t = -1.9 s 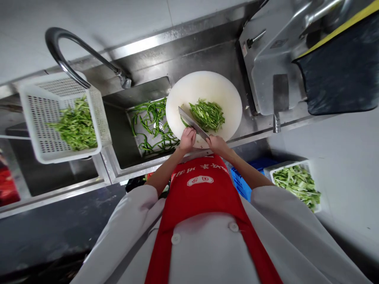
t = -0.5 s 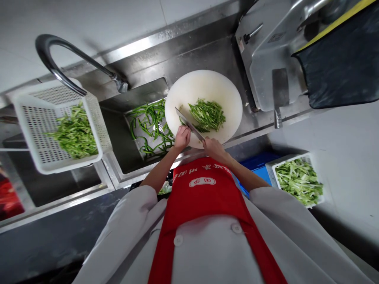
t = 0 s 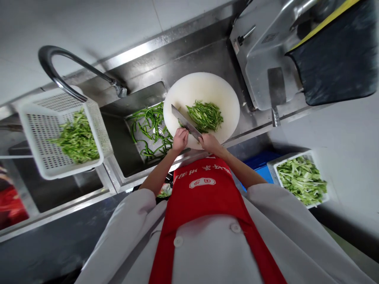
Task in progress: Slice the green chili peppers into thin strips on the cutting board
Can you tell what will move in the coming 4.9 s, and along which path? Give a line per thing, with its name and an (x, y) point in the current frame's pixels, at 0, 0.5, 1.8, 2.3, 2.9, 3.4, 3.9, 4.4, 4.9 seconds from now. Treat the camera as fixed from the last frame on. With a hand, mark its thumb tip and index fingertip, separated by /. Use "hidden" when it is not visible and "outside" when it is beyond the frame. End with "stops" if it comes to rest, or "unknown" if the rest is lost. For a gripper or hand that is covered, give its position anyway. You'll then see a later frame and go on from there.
steel cleaver with dark handle: (188, 125) (187, 129) (190, 133) (206, 125) (203, 129) (200, 126) (192, 136) (193, 135) (197, 137)
hook-shaped green chili: hidden hidden hidden hidden (152, 135) (171, 137) (173, 134) (175, 132) (177, 129)
left hand: (188, 134)/(190, 133) (185, 132)/(188, 131) (161, 141)/(163, 143) unknown
right hand: (200, 138)/(202, 140) (201, 145)/(202, 145) (207, 143)/(209, 146) (213, 138)/(217, 141) (210, 140)/(215, 144) (210, 141)/(209, 138) (205, 157)/(200, 143) (204, 159)/(200, 145) (205, 161)/(204, 149)

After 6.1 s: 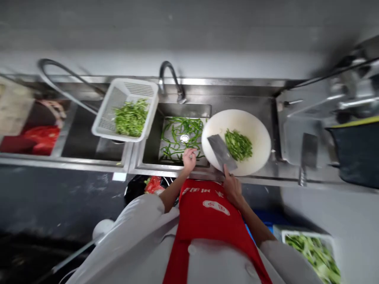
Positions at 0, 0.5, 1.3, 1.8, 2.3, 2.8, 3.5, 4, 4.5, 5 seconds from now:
steel cleaver with dark handle: (222, 154) (222, 163) (232, 160) (230, 158) (229, 157) (228, 154) (227, 153) (226, 152) (223, 150) (228, 155)
hook-shaped green chili: (211, 143) (211, 143) (219, 143) (218, 143) (217, 144) (217, 141) (217, 140) (218, 142) (216, 137) (219, 141)
left hand: (193, 153)/(197, 151) (185, 154)/(190, 153) (221, 152)/(223, 152) (222, 153)/(224, 153) (222, 152)/(224, 152) (221, 150)/(223, 151) (220, 150)/(222, 150) (218, 146)/(220, 145) (218, 146)/(219, 146) (215, 146)/(217, 146)
right hand: (224, 180)/(225, 166) (222, 186)/(226, 172) (238, 180)/(237, 180) (238, 178)/(238, 179) (236, 175)/(237, 177) (234, 174)/(234, 175) (233, 172)/(233, 174) (233, 171)/(234, 173) (227, 169)/(227, 172) (234, 176)/(234, 179)

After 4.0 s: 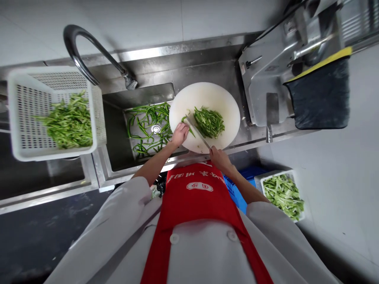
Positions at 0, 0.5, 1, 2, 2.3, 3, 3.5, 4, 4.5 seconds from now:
steel cleaver with dark handle: (199, 134) (196, 132) (202, 137) (198, 136) (200, 133) (196, 131) (195, 130) (193, 126) (199, 144)
left hand: (190, 130)/(192, 129) (189, 130)/(192, 129) (186, 131)/(188, 130) (189, 128)/(192, 128) (189, 129)/(192, 127) (189, 129)/(192, 128) (187, 127)/(190, 126) (187, 127)/(190, 127) (192, 113)/(190, 114)
right hand: (210, 151)/(212, 152) (205, 151)/(206, 153) (212, 155)/(213, 158) (207, 152)/(209, 155) (209, 151)/(211, 154) (205, 147)/(207, 149) (205, 145)/(206, 148) (204, 142)/(206, 146) (212, 158)/(213, 160)

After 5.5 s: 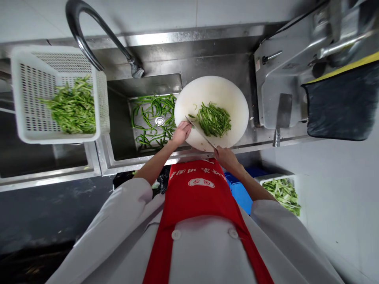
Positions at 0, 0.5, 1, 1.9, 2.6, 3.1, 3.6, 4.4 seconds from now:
steel cleaver with dark handle: (201, 133) (198, 128) (222, 120) (243, 126) (223, 124) (170, 120) (88, 114) (238, 136)
pile of sliced green chili strips: (214, 119) (214, 119) (214, 119) (223, 118) (224, 112) (95, 110) hidden hidden
left hand: (191, 128)/(194, 127) (191, 129)/(195, 127) (193, 121)/(193, 115) (218, 121)/(210, 107) (227, 124)/(221, 112) (136, 118)/(118, 105) unknown
right hand: (214, 149)/(216, 151) (212, 144)/(214, 147) (231, 140)/(232, 145) (243, 142)/(244, 148) (221, 141)/(222, 146) unknown

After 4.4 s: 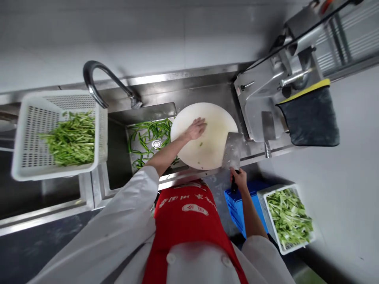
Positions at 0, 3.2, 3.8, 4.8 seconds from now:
steel cleaver with dark handle: (232, 152) (206, 147) (235, 141) (235, 140)
bunch of whole green chilies: hidden (141, 151) (200, 135) (193, 140)
left hand: (204, 129)/(206, 126) (139, 155)/(137, 156) (205, 139)/(206, 137) (193, 140)/(188, 140)
right hand: (230, 167)/(233, 173) (208, 164)/(211, 166) (239, 157)/(239, 160) (242, 158)/(239, 156)

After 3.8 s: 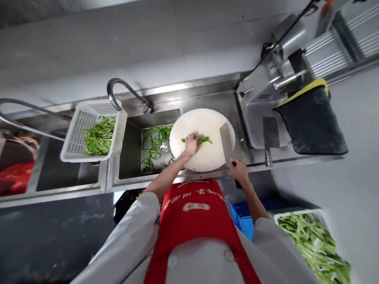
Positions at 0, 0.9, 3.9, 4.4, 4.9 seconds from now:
steel cleaver with dark handle: (227, 145) (227, 144) (201, 156) (209, 150) (222, 148)
left hand: (198, 142)/(201, 140) (186, 142)/(183, 142) unknown
right hand: (230, 162)/(230, 165) (233, 163)/(231, 161) (203, 178)/(207, 167) (209, 171)/(214, 162) (223, 166)/(227, 154)

